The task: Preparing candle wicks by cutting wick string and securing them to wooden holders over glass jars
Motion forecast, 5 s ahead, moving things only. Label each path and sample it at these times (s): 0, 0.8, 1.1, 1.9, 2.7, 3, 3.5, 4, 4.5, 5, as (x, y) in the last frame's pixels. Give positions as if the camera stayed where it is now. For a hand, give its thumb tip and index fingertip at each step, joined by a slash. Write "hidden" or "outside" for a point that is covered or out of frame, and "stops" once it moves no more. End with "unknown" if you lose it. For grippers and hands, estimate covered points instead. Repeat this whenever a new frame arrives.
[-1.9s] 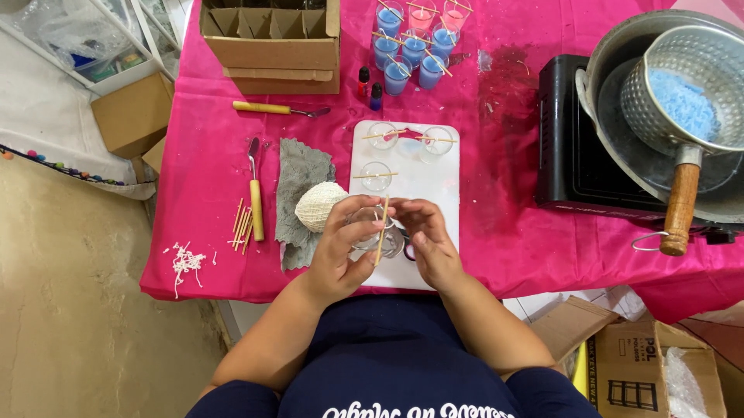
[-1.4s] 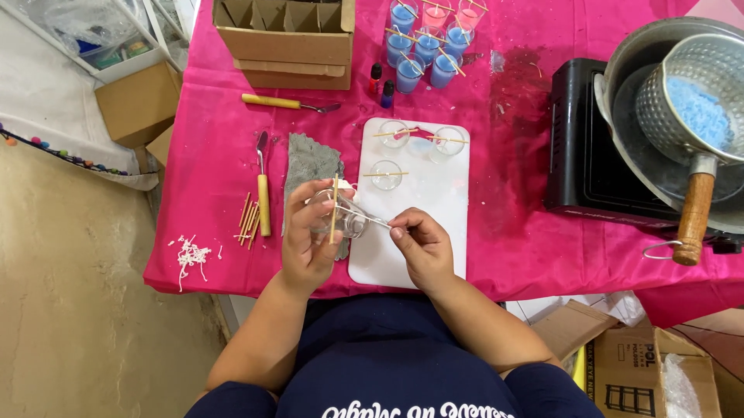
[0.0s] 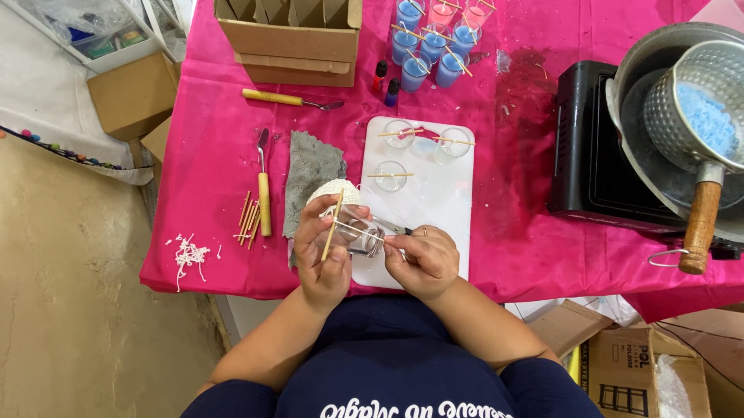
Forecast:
small clear glass jar: (352, 231) (367, 241) (358, 219) (444, 198) stops
wooden wick holder stick: (332, 225) (370, 234) hidden hidden (406, 279) (393, 276) (383, 268) (358, 246) (351, 241) (344, 236)
white wick string: (362, 232) (397, 238) (418, 270) hidden (413, 259) (411, 256) (397, 248) (364, 226) (334, 217) (349, 222)
black-handled scissors: (401, 231) (401, 231) (401, 231) (401, 231) (401, 231) (401, 231) (401, 231) (409, 234) (424, 250) (407, 268)
left hand: (340, 248)/(329, 221) (371, 257)/(351, 227) (369, 229)/(342, 193) (445, 222)/(454, 186) (411, 261)/(411, 263) (407, 260)/(407, 262) (392, 252)/(393, 255) (364, 232)/(368, 232) (331, 210)/(332, 207) (343, 217)/(344, 216)
right hand: (388, 240)/(385, 236) (430, 240)/(431, 238) (416, 264)/(416, 264) (418, 274)/(419, 271) (417, 253)/(418, 253) (414, 253)/(417, 252) (405, 243)/(403, 235) (421, 256)/(421, 237) (440, 267)/(436, 246) (420, 305)/(411, 269)

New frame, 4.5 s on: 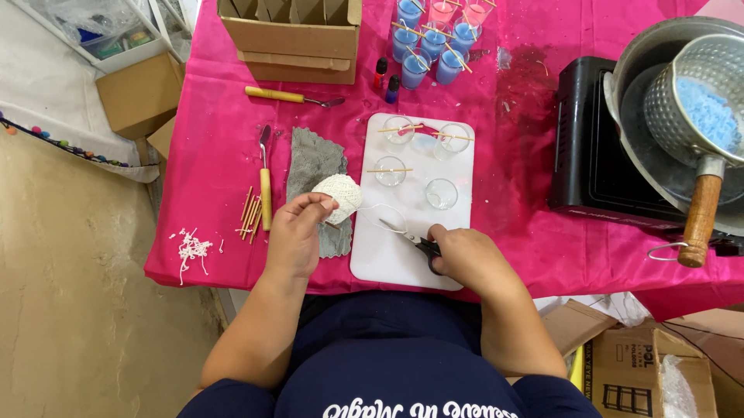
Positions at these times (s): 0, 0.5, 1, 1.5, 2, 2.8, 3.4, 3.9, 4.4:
wooden wick holder stick: (349, 234) (342, 228) (353, 240) (353, 239) (362, 237) (377, 234) (406, 216) (414, 209) (442, 190)
white wick string: (332, 210) (348, 214) (359, 224) (359, 224) (356, 224) (379, 226) (405, 210) (418, 216) (441, 195)
black-handled scissors: (421, 243) (402, 259) (395, 252) (394, 250) (395, 238) stops
left hand: (330, 204)/(331, 200) (341, 210)/(343, 209) (361, 227)/(361, 229) (358, 227)/(360, 228) (352, 208)/(357, 208) (362, 208)/(368, 208) (406, 230)/(408, 210) (418, 227)/(417, 225) (419, 230)/(419, 228)
right hand: (439, 262)/(435, 240) (417, 298)/(409, 262) (404, 286)/(398, 253) (402, 282)/(396, 253) (407, 257)/(411, 239) (408, 224)/(405, 225) (427, 214)/(429, 211) (438, 208)/(440, 207) (461, 191)/(463, 190)

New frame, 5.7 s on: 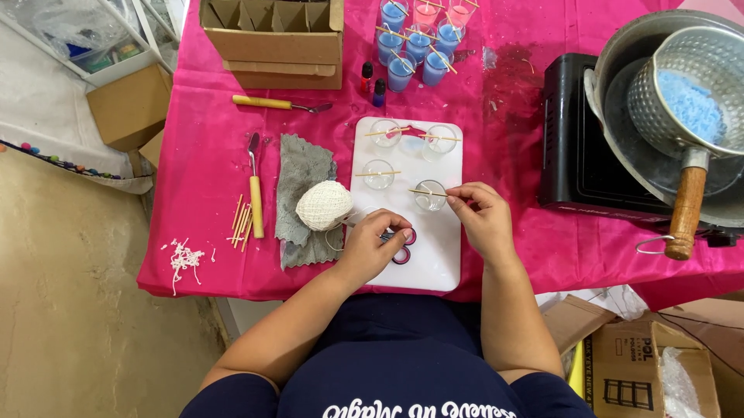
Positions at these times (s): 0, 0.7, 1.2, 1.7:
left hand: (409, 232)/(409, 228) (407, 228)/(407, 223) (422, 230)/(421, 220) (427, 225)/(427, 215)
right hand: (449, 198)/(448, 192) (445, 201)/(450, 186) (432, 214)/(460, 162) (434, 205)/(467, 152)

